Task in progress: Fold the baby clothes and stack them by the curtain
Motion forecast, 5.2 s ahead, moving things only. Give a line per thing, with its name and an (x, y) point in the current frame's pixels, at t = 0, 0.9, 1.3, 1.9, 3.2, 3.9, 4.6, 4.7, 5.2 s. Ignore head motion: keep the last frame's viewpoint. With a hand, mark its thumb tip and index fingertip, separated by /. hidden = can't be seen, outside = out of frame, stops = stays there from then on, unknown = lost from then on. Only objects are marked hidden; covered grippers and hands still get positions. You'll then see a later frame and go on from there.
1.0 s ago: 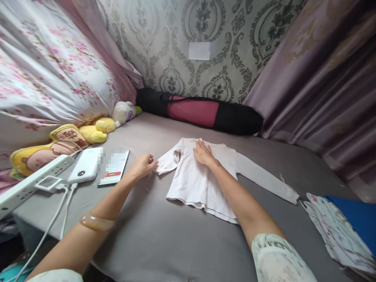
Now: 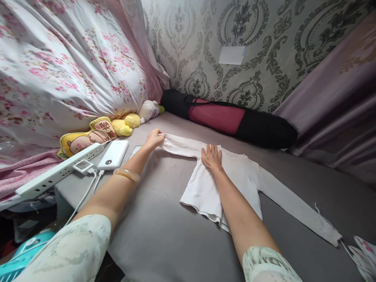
left hand: (164, 135)/(164, 136) (175, 140)/(177, 139) (202, 152)/(205, 145) (169, 149)/(174, 140) (199, 160)/(195, 164) (199, 162)/(195, 160) (197, 173)/(189, 175) (196, 181)/(187, 183) (195, 185)/(189, 182)
right hand: (204, 149)/(208, 145) (204, 150)/(210, 146) (205, 150)/(210, 145) (204, 150)/(210, 145) (259, 189)/(258, 194) (254, 191)/(255, 192) (256, 204)/(258, 217) (254, 214)/(258, 228) (261, 216)/(260, 217)

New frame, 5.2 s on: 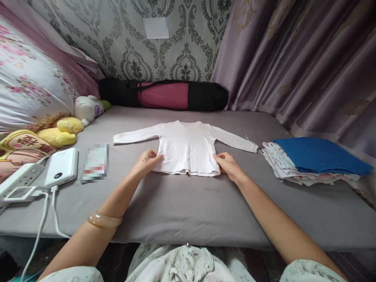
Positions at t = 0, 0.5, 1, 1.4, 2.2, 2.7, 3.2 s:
left hand: (163, 156)/(159, 157) (160, 159)/(162, 158) (155, 164)/(157, 163) (184, 148)/(183, 141) (172, 168)/(173, 148) (186, 154)/(185, 152) (205, 152)/(205, 146)
right hand: (214, 155)/(215, 156) (219, 162)/(213, 160) (220, 168)/(215, 165) (194, 143)/(196, 136) (197, 181)/(190, 168) (215, 164)/(208, 165) (248, 143)/(244, 141)

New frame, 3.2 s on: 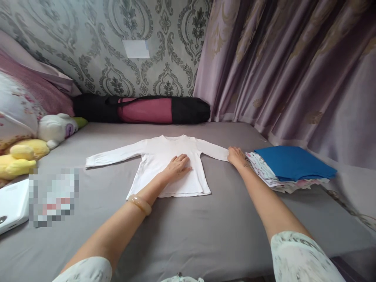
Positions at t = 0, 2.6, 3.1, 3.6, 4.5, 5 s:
left hand: (190, 168)/(191, 161) (202, 152)/(198, 140) (202, 156)/(198, 140) (189, 140)/(184, 136) unknown
right hand: (232, 154)/(228, 152) (227, 130)/(227, 131) (223, 127)/(224, 128) (207, 125)/(209, 124) (176, 138)/(178, 137) (197, 138)/(194, 136)

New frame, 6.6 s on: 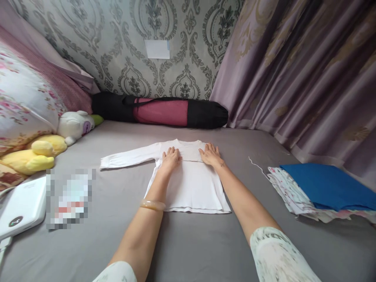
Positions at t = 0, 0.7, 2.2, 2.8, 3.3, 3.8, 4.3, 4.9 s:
left hand: (180, 157)/(179, 152) (169, 152)/(168, 146) (133, 148)/(130, 146) (124, 158)/(106, 157) (119, 160)/(101, 164) unknown
right hand: (200, 150)/(206, 144) (195, 148)/(198, 142) (169, 148)/(170, 146) (169, 145)/(173, 139) (189, 145)/(196, 141) (200, 146)/(208, 142) (165, 148)/(163, 150) (150, 159)/(159, 143)

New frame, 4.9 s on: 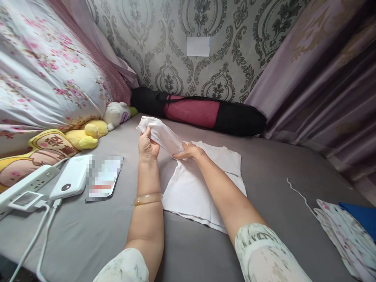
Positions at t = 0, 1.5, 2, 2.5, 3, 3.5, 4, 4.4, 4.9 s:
left hand: (150, 125)/(150, 122) (185, 153)/(188, 144) (188, 156)/(190, 147) (202, 155)/(204, 148) (203, 156)/(201, 150) (200, 153)/(195, 149) (196, 152)/(189, 147) (195, 152)/(189, 146) (204, 164)/(203, 156)
right hand: (173, 158)/(183, 143) (220, 157)/(219, 150) (226, 157)/(230, 151) (207, 157)/(207, 148) (206, 160)/(204, 152) (211, 159)/(212, 152) (221, 158)/(226, 154) (221, 158)/(226, 153) (213, 167)/(213, 158)

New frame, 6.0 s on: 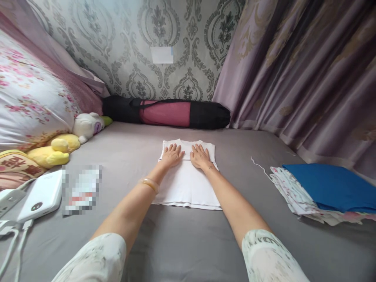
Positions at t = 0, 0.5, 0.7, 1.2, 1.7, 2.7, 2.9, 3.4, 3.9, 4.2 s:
left hand: (183, 151)/(180, 146) (175, 148)/(171, 144) (174, 149)/(170, 145) (162, 159)/(155, 160) (159, 166)/(158, 169) (153, 187)/(151, 179) (153, 188)/(151, 178) (152, 204)/(155, 190) (154, 181)/(151, 187) (153, 182)/(156, 180)
right hand: (193, 152)/(193, 145) (201, 148)/(205, 144) (203, 149)/(209, 145) (216, 160)/(216, 159) (215, 167)/(218, 166) (221, 194)/(223, 189) (223, 196)/(223, 189) (215, 209)/(211, 194) (211, 206)/(209, 190) (217, 207)/(210, 193)

